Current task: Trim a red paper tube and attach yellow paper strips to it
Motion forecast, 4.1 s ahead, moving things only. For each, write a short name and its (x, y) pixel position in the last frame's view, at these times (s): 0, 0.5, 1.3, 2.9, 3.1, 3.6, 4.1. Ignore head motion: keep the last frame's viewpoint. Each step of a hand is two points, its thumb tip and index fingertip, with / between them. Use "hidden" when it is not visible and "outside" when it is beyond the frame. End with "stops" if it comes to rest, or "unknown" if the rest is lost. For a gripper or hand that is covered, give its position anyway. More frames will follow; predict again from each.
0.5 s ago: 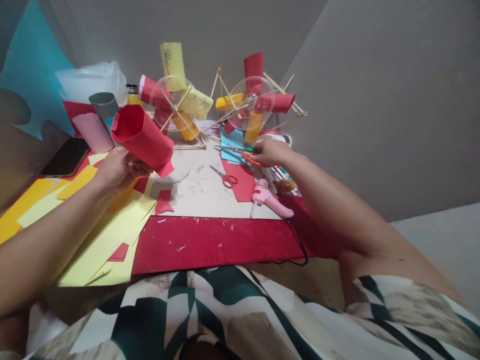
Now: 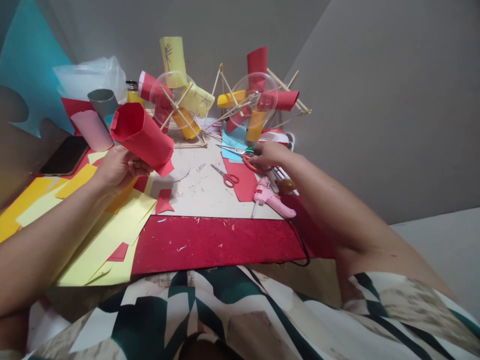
red paper tube: hidden (145, 136) (140, 136) (199, 209) (196, 211) (190, 220) (191, 219)
right hand: (248, 160)/(252, 157) (194, 192)/(190, 182) (128, 328)/(109, 304) (211, 217)/(192, 186) (206, 215)/(184, 196) (203, 224)/(184, 208) (206, 218)/(183, 204)

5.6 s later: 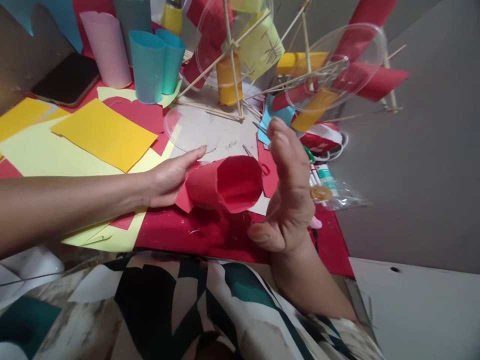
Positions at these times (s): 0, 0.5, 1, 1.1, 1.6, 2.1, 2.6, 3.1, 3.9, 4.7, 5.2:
red paper tube: (222, 185) (215, 192) (213, 181) (207, 172) (194, 162) (207, 136) (209, 162) (224, 166) (288, 116) (254, 126) (232, 124)
left hand: (210, 150)/(233, 171) (211, 149)/(238, 177) (206, 145)/(227, 171) (198, 139)/(222, 166) (198, 120)/(221, 152) (211, 108)/(226, 131) (212, 133)/(226, 155) (218, 131)/(230, 153) (236, 134)/(230, 102) (219, 107)/(230, 106) (208, 130)/(220, 135)

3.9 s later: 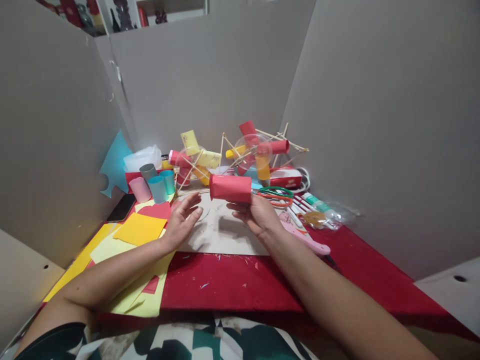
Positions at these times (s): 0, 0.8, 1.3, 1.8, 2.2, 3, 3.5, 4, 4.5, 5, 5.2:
red paper tube: (230, 189) (210, 201) (210, 200) (217, 218) (219, 220) (227, 230) (225, 233) (212, 223) (211, 221) (211, 221) (216, 223)
left hand: (203, 208)/(199, 193) (191, 199)/(200, 195) (197, 208)/(206, 208) (206, 217)/(214, 218) (209, 220)/(215, 220) (210, 205)/(207, 213) (216, 215)/(207, 224) (207, 206)/(196, 211) (209, 206)/(208, 203) (213, 226)/(215, 227) (217, 227)/(216, 230)
right hand: (238, 193)/(234, 191) (226, 193)/(220, 204) (241, 184)/(233, 187) (224, 200)/(221, 196) (224, 205)/(226, 214) (230, 213)/(229, 221) (225, 213)/(222, 212) (234, 192)/(229, 193) (227, 203)/(223, 203) (222, 221)/(213, 216) (223, 226)/(219, 230)

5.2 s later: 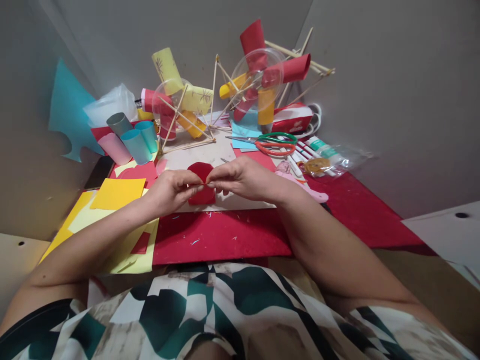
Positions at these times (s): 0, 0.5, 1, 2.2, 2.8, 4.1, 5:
red paper tube: (201, 184) (210, 177) (203, 160) (211, 163) (207, 166) (192, 176) (205, 179)
left hand: (203, 189)/(203, 191) (203, 178)/(206, 168) (179, 149)/(200, 165) (216, 184)/(201, 133) (216, 196)/(202, 138) (176, 157)/(187, 133) (192, 155)/(195, 139)
right hand: (211, 187)/(206, 191) (215, 180)/(216, 185) (214, 156)/(217, 158) (222, 141)/(218, 134) (215, 157)/(211, 131) (200, 178)/(189, 158) (222, 165)/(221, 171)

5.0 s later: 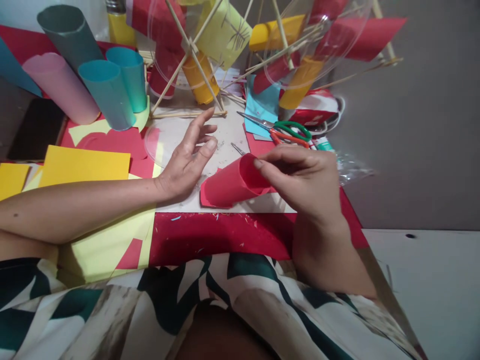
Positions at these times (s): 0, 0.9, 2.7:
red paper tube: (234, 183) (256, 156) (209, 170)
small red scissors: (239, 150) hidden (290, 133)
left hand: (217, 141)/(220, 111) (216, 139)/(220, 134) (214, 136)/(227, 156)
right hand: (256, 164)/(254, 172) (295, 140)/(289, 149) (274, 152)/(273, 157)

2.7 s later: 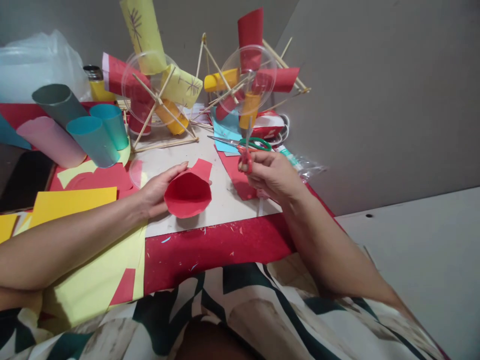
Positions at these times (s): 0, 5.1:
small red scissors: (247, 152) (225, 195)
right hand: (239, 168)/(240, 172) (216, 211)/(231, 212)

